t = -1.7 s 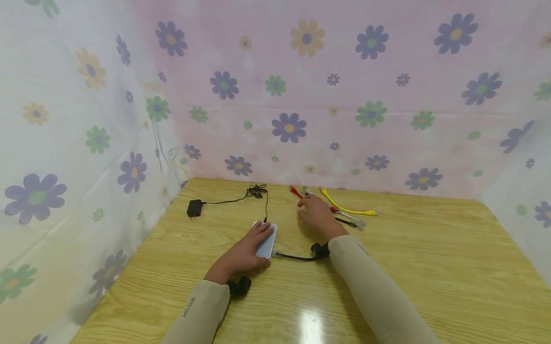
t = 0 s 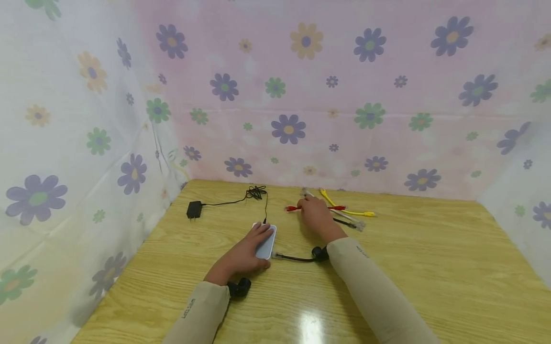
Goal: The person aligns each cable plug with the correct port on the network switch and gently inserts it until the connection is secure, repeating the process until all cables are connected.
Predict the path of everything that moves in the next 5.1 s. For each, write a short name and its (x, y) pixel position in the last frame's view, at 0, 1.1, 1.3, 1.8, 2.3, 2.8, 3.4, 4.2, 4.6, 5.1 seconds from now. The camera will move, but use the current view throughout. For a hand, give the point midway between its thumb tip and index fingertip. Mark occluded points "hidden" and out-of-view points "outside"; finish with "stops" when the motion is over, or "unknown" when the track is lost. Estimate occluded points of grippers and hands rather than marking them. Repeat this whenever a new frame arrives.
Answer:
red ethernet cable: (313, 208) (318, 223) (318, 223) (319, 227) (318, 233) (317, 237) (317, 241) (316, 247) (313, 248) (311, 248)
right hand: (294, 209) (290, 218) (287, 223) (287, 227) (286, 232) (285, 236) (285, 238) (281, 246) stops

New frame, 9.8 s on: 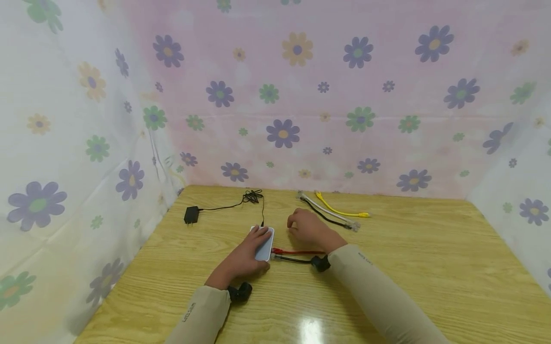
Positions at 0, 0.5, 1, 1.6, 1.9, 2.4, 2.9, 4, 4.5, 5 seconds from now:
black ethernet cable: (325, 218) (325, 218) (325, 218) (325, 220) (324, 223) (324, 224) (323, 223) (324, 235) (323, 238) (323, 241)
right hand: (282, 229) (287, 219) (293, 215) (293, 215) (293, 219) (291, 219) (291, 222) (290, 231) (288, 234) (288, 236)

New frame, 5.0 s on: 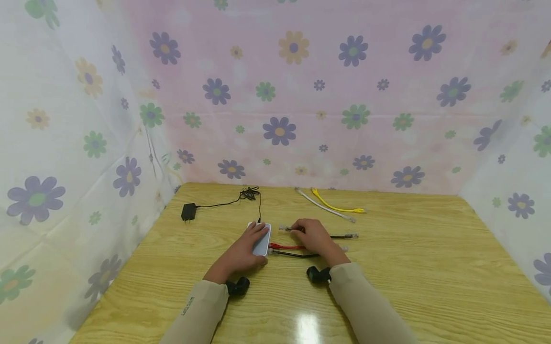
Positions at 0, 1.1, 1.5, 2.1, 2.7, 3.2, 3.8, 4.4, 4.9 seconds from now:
right hand: (285, 232) (281, 240) (279, 242) stops

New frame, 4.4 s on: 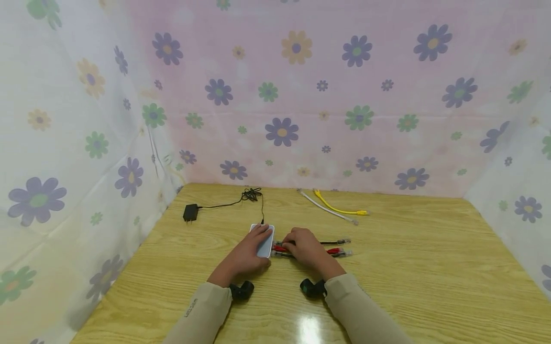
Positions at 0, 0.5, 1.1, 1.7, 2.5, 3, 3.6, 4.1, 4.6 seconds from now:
light grey ethernet cable: (326, 209) (326, 209) (326, 209) (326, 209) (326, 209) (330, 210) (331, 217) (333, 221) (334, 222)
right hand: (276, 246) (277, 245) (277, 241) (283, 221) (291, 206) (294, 206) (298, 204) (301, 210) (302, 210)

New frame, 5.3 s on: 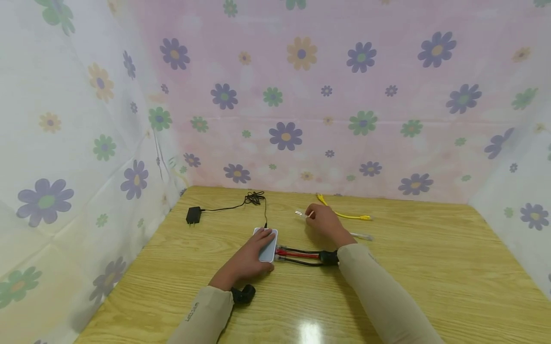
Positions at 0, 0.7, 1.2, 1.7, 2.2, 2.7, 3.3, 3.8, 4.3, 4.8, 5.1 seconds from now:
light grey ethernet cable: (335, 228) (328, 232) (325, 234) (325, 238) (325, 241) (323, 244) stops
right hand: (300, 217) (293, 224) (289, 228) (289, 231) (289, 235) (287, 238) (285, 241) (284, 243) stops

